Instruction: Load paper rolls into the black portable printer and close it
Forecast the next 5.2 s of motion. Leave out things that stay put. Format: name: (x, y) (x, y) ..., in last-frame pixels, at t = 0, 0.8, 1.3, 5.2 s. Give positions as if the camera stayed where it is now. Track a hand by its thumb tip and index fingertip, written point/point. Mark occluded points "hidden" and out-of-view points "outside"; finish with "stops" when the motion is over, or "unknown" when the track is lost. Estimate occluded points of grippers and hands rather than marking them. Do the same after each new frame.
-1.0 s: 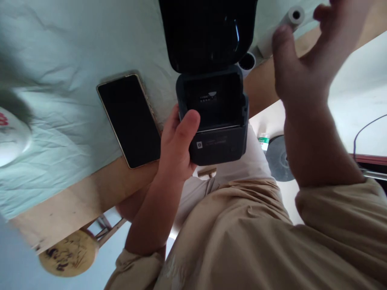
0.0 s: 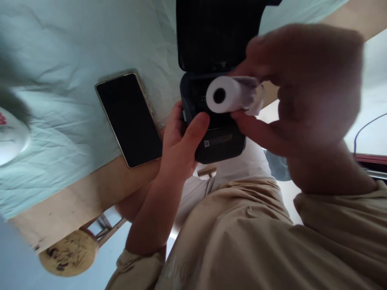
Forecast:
white paper roll with narrow core: hidden (220, 106) (236, 99) (218, 105)
left hand: (207, 104)/(203, 101) (218, 123)/(200, 97) (226, 126)/(202, 94) (197, 103)/(204, 111)

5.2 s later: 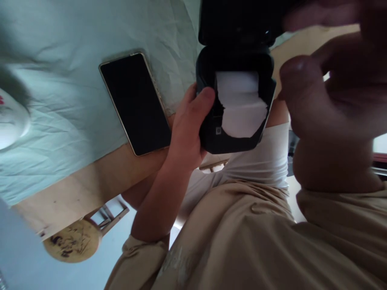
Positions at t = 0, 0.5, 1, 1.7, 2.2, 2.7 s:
black portable printer: (235, 93) (237, 97) (234, 92) (228, 86) (232, 87) (233, 95)
white paper roll with narrow core: (237, 87) (246, 102) (355, 4) (311, 6) stops
left hand: (215, 82)/(218, 95) (225, 89)/(227, 97) (210, 80)/(218, 88) (195, 77)/(210, 85) (203, 77)/(214, 86) (221, 84)/(222, 86)

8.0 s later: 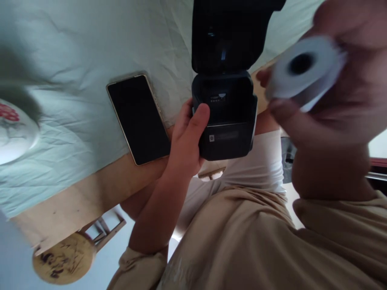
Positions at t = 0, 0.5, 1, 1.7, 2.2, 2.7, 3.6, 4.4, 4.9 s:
black portable printer: (224, 109) (223, 109) (228, 107) (230, 111) (230, 114) (229, 110) (217, 106) stops
white paper roll with wide core: hidden hidden (243, 65) (243, 65) (243, 65) (243, 65) (243, 65) (244, 72) (279, 63)
white paper roll with narrow core: hidden (232, 114) (233, 133) (230, 150) (227, 149) (231, 112) (295, 59) (279, 49) (279, 49)
left hand: (206, 98)/(211, 98) (211, 103)/(211, 101) (229, 127)/(212, 104) (220, 108)/(218, 106) (190, 100)/(196, 107) (213, 104)/(218, 106) (198, 99)/(200, 96) (184, 96)/(202, 103) (194, 97)/(202, 95)

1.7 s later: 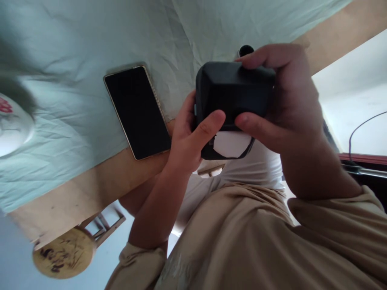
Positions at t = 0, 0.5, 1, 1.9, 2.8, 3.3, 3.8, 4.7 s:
black portable printer: (233, 103) (232, 107) (231, 103) (219, 98) (219, 95) (219, 95) (224, 103) (232, 101)
white paper roll with wide core: (246, 52) (246, 52) (246, 52) (246, 52) (250, 60) (285, 50) (237, 90) (239, 134)
white paper roll with narrow core: (232, 143) (229, 144) (233, 104) (300, 50) (284, 39) stops
left hand: (222, 99)/(219, 98) (190, 93)/(197, 100) (215, 96)/(219, 98) (199, 91)/(201, 89) (185, 87)/(203, 95) (195, 88)/(203, 87) (210, 90)/(216, 94) (230, 104)/(212, 90)
right hand: (232, 124)/(232, 70) (236, 138)/(252, 63) (301, 83)/(289, 37) (289, 57)/(272, 43) (226, 75)/(229, 44) (277, 61)/(268, 28) (243, 99)/(240, 100) (232, 116)/(236, 54)

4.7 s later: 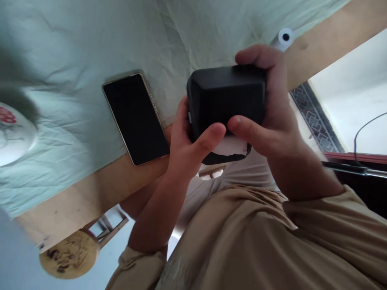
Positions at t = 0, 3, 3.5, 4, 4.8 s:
white paper roll with wide core: (230, 147) (253, 66) stops
white paper roll with narrow core: (281, 42) (274, 48) (257, 72) (229, 109) (238, 142)
left hand: (223, 113)/(207, 98) (188, 102)/(204, 97) (194, 100)/(206, 97) (205, 100)/(211, 101) (230, 136)/(207, 96)
right hand: (225, 125)/(230, 62) (254, 70)/(259, 34) unknown

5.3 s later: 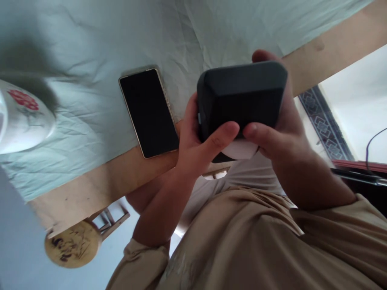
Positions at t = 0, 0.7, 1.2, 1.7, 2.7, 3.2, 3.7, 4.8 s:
black portable printer: (241, 106) (231, 92) (230, 93) (231, 95) (230, 99) (230, 99) (231, 102) (234, 99)
white paper roll with narrow core: (240, 149) (238, 129) (235, 130) (235, 133) (233, 134) (233, 135) (235, 135) (238, 137)
smartphone with gold-edged case: (149, 112) (149, 112) (158, 106) (154, 125) (160, 125) stops
left hand: (238, 113)/(221, 93) (137, 109)/(127, 90) (165, 132)/(145, 99) (149, 140)/(128, 108) (162, 147)/(136, 110) (141, 144)/(126, 118) unknown
right hand: (241, 136)/(250, 54) (245, 103)/(236, 49) (243, 110)/(234, 51) (243, 116)/(236, 51) (237, 120)/(238, 50) (239, 121)/(238, 51) (244, 121)/(238, 52) (243, 125)/(238, 53)

